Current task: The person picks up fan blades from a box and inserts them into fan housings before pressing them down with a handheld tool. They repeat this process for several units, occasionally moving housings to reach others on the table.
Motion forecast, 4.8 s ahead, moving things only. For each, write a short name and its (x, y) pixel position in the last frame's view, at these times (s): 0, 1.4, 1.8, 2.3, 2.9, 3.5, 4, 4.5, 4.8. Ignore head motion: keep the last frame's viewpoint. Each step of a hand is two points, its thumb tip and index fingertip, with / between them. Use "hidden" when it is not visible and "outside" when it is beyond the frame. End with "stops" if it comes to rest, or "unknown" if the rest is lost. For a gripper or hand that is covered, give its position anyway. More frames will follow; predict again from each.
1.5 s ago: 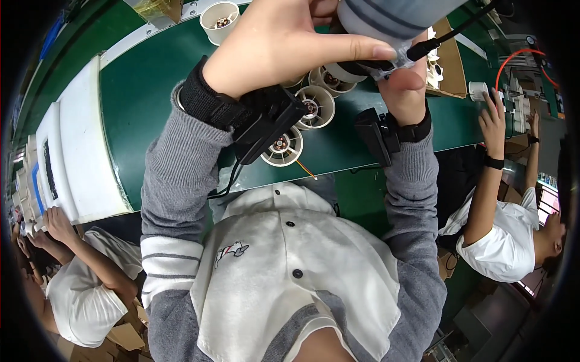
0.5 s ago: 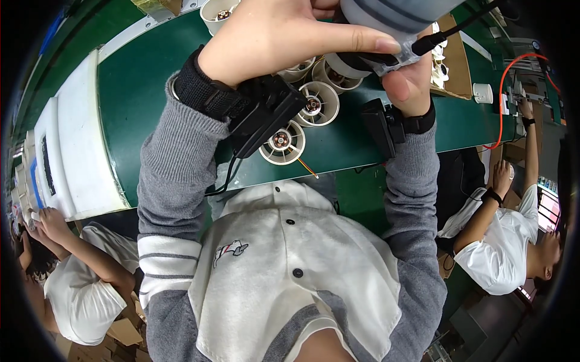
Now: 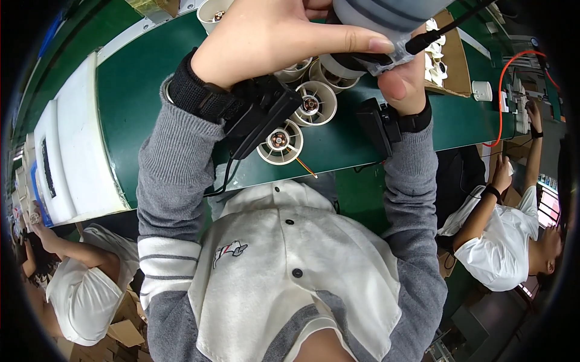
translucent bottle-shaped tool with green lid: (379, 18) hidden hidden hidden hidden outside stops
white cylindrical fan housing: (279, 141) (279, 141) (279, 141) (279, 141) (279, 141) (279, 141) (288, 130) (282, 136) (291, 136)
white plastic fan blade: hidden hidden hidden (432, 42) (374, 117) (388, 121) (301, 162) (293, 150) (289, 143)

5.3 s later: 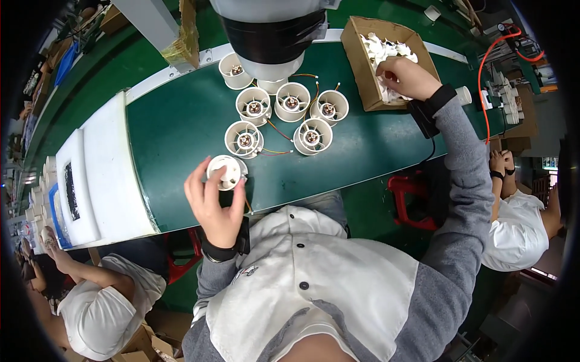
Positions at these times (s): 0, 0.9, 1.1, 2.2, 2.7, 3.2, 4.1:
white cylindrical fan housing: (227, 172) (191, 164) stops
white plastic fan blade: (224, 172) (192, 164) stops
white plastic fan blade: hidden (423, 76) (435, 82) (391, 126) (403, 134) (419, 149) (318, 129)
white plastic fan blade: hidden hidden hidden hidden hidden (383, 152) (246, 137)
left hand: (239, 181)/(224, 166) (349, 202)/(353, 192) (422, 138)/(420, 132) (394, 80)/(398, 77) (376, 149)/(378, 143) (367, 160)/(377, 149) (236, 144)/(242, 129)
right hand: (386, 84)/(380, 73) (421, 83)/(428, 82) (432, 95)/(437, 95) (396, 132)/(394, 121) (408, 138)/(406, 126) (422, 157)/(412, 135) (326, 135)/(317, 121)

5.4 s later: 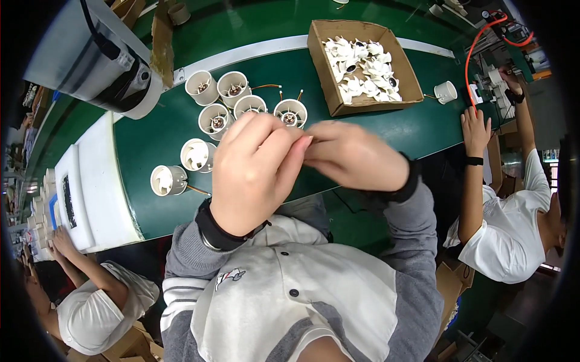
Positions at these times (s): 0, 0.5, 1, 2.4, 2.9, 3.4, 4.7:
white plastic fan blade: hidden hidden hidden (358, 169) (173, 149) (208, 121) (208, 122)
white plastic fan blade: hidden hidden (388, 80) (415, 218) (293, 114) (249, 110) (250, 110)
left hand: (306, 140)/(301, 133) (357, 84)/(361, 78) (361, 78)/(361, 75) (337, 178)/(354, 134) (178, 161)/(177, 140) (217, 134)/(218, 119) (207, 127)/(205, 112)
right hand: (318, 152)/(312, 147) (377, 89)/(371, 76) (388, 84)/(385, 71) (425, 226)/(407, 183) (307, 120)/(306, 101) (262, 111)/(259, 94) (267, 109)/(264, 99)

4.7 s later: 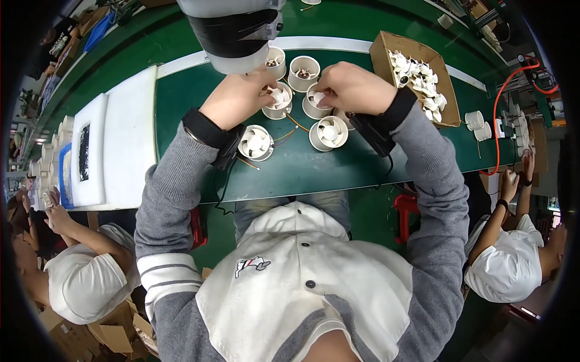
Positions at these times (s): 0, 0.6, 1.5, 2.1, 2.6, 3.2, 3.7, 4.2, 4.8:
white plastic fan blade: hidden hidden hidden hidden hidden (350, 18) (248, 76) (182, 135) (166, 158)
white plastic fan blade: hidden hidden hidden hidden (421, 90) (426, 90) (387, 147) (378, 141) (364, 173)
left hand: (270, 104)/(271, 90) (240, 118)/(239, 98) (338, 18)/(345, 15) (387, 70)/(396, 74) (382, 64)/(389, 66) (339, 23)/(355, 15) (171, 87)/(177, 63) (178, 139)/(176, 127) (169, 170)/(170, 149)
right hand: (329, 100)/(326, 91) (426, 98)/(423, 87) (399, 87)/(399, 81) (413, 108)/(414, 100) (419, 110)/(418, 102) (427, 103)/(427, 89) (389, 159)/(393, 144) (385, 142)/(382, 133) (368, 182)/(366, 158)

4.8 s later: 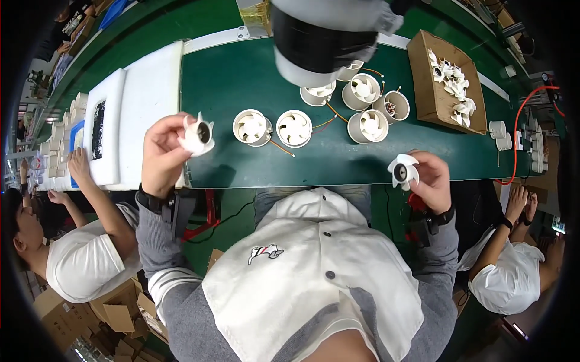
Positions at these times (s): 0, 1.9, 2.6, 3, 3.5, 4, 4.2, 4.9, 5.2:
white cylindrical fan housing: (318, 49) (318, 49) (318, 49) (318, 49) (318, 49) (309, 53) (303, 48) (289, 45) (289, 45)
white plastic fan blade: (197, 136) (321, 45) (326, 45) (326, 49) (330, 49) (313, 46) (308, 41) (309, 35) (309, 35)
white plastic fan blade: (403, 171) (349, 64) (349, 67) (351, 66) (353, 65) (348, 66) (347, 66) (330, 54) (330, 54)
left hand: (199, 149)/(201, 127) (308, 44)/(319, 33) (316, 44)/(328, 37) (314, 48)/(326, 43) (315, 50)/(320, 42) (311, 45)/(319, 39) (304, 43)/(309, 35) (202, 44)/(199, 36) (209, 126)/(207, 120)
right hand: (407, 181)/(406, 156) (360, 68)/(355, 55) (358, 65)/(358, 58) (357, 66)/(346, 50) (362, 69)/(358, 56) (351, 65)/(340, 47) (351, 62)/(340, 44) (410, 57)/(409, 53) (434, 104)/(434, 93)

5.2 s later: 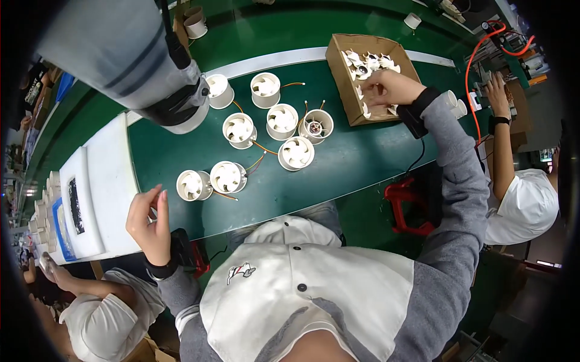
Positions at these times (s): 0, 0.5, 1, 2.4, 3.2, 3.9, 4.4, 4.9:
translucent bottle-shaped tool with green lid: (122, 54) (122, 54) (122, 54) (122, 54) (122, 54) (122, 54) outside (62, 79)
white cylindrical fan housing: (194, 185) (194, 185) (194, 185) (204, 174) (166, 166) (140, 170) (140, 170) hidden
white cylindrical fan housing: (228, 177) (228, 177) (228, 177) (232, 173) (194, 178) (155, 191) (155, 191) hidden
white cylindrical fan housing: (296, 154) (296, 154) (296, 154) (296, 154) (219, 165) (168, 163) (168, 163) hidden
white cylindrical fan housing: (239, 130) (239, 130) (239, 130) (239, 130) (189, 145) (148, 145) (148, 145) hidden
white cylindrical fan housing: (282, 121) (282, 121) (282, 121) (282, 121) (210, 131) (158, 133) stops
white cylindrical fan housing: (316, 126) (316, 126) (316, 126) (313, 121) (240, 148) (196, 151) (198, 149) hidden
white cylindrical fan housing: (218, 91) (218, 91) (218, 91) (218, 91) (218, 91) (218, 91) (167, 106) (147, 104)
white cylindrical fan housing: (266, 90) (266, 90) (266, 90) (266, 90) (266, 90) (266, 90) (173, 128) (163, 115)
white plastic fan blade: (190, 185) (190, 185) (190, 185) (201, 173) (163, 171) (138, 169) (138, 169) hidden
white plastic fan blade: (297, 152) (297, 152) (297, 152) (297, 152) (217, 165) (165, 162) (165, 162) hidden
white plastic fan blade: (226, 176) (226, 176) (226, 176) (232, 172) (194, 178) (153, 191) (153, 191) hidden
white plastic fan blade: (237, 129) (237, 129) (237, 129) (237, 129) (188, 144) (145, 143) (145, 143) hidden
white plastic fan blade: (282, 119) (282, 119) (282, 119) (282, 119) (208, 130) (156, 131) stops
white plastic fan blade: (216, 86) (216, 86) (216, 86) (216, 86) (216, 86) (216, 86) (151, 111) (145, 102)
white plastic fan blade: (265, 85) (265, 85) (265, 85) (265, 85) (265, 85) (265, 85) (193, 112) (161, 113)
white plastic fan blade: hidden (362, 82) (404, 101) (315, 119) (241, 147) (195, 150) (196, 149) hidden
left hand: (160, 192)/(157, 186) (186, 194)/(182, 188) (194, 194)/(191, 187) (244, 200)/(230, 156) (223, 184)/(206, 140) (225, 176)/(227, 149) (239, 44)/(145, 21) (92, 66)/(53, 91)
right hand: (374, 99)/(371, 89) (369, 91)/(363, 78) (407, 110)/(381, 81) (321, 165)/(317, 121) (234, 181)/(207, 131) (254, 110)/(246, 63) (194, 139)/(178, 101) (232, 66)/(224, 54)

